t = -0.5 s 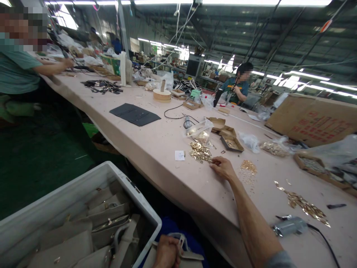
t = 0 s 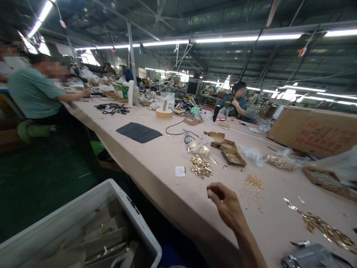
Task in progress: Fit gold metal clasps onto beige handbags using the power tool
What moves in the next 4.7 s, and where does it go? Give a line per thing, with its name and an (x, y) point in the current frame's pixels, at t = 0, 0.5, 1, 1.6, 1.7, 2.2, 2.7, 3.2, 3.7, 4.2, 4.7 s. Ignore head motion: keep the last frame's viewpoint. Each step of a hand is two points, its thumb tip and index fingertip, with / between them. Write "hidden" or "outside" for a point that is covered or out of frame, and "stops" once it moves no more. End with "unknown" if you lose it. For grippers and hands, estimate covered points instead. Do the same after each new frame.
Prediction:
gold metal clasp: (209, 190) outside outside outside outside outside outside outside outside outside outside
right hand: (207, 195)/(206, 192) (195, 265)/(192, 261) outside outside outside outside outside outside outside outside outside

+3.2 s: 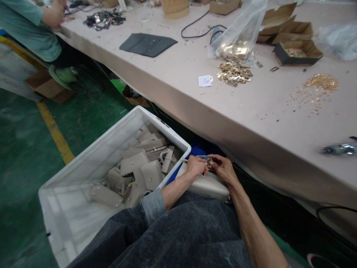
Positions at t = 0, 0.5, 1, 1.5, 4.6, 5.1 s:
beige handbag: (206, 185) (209, 186) (209, 185) (207, 186) hidden (218, 175)
gray electric screwdriver: (343, 150) (343, 150) (343, 150) (343, 150) outside outside
left hand: (207, 165)/(209, 163) (205, 167)/(209, 164) (208, 167)/(210, 165) (214, 165)/(211, 169) unknown
right hand: (210, 162)/(207, 157) (211, 165)/(208, 160) (211, 164)/(208, 161) (219, 165)/(217, 157) outside outside

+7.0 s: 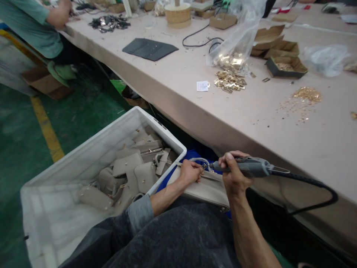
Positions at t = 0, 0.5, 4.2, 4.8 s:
beige handbag: (205, 189) (202, 189) (214, 179) (206, 189)
gray electric screwdriver: (245, 167) (231, 165) outside (302, 173)
right hand: (229, 154)/(232, 155) (215, 155)/(219, 154) outside (293, 158)/(298, 161)

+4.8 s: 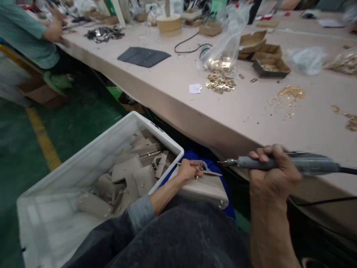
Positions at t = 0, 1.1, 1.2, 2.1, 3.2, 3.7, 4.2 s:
gray electric screwdriver: (284, 163) (227, 160) (227, 161) (227, 160) (212, 161) (206, 159) (211, 157)
right hand: (275, 150)/(281, 152) (219, 150)/(221, 153) (219, 150)/(221, 153) (220, 150)/(222, 153) (199, 155)/(202, 154) (192, 158)/(195, 157) (197, 152)/(199, 155)

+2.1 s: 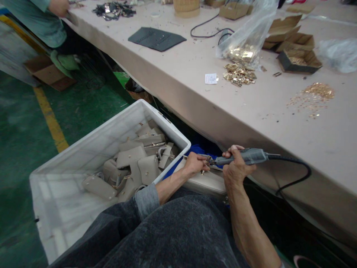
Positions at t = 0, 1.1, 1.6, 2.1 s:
gray electric screwdriver: (242, 157) (225, 156) (219, 153) (225, 152)
right hand: (235, 145)/(236, 150) (212, 149)/(215, 148) (203, 152)/(206, 151) (210, 146)/(211, 149)

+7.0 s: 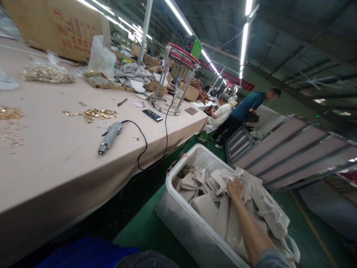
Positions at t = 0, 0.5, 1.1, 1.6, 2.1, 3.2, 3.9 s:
beige handbag: (229, 183) (181, 189) outside outside hidden outside outside
right hand: (231, 180)/(230, 181) (195, 155)/(189, 165) outside outside unknown

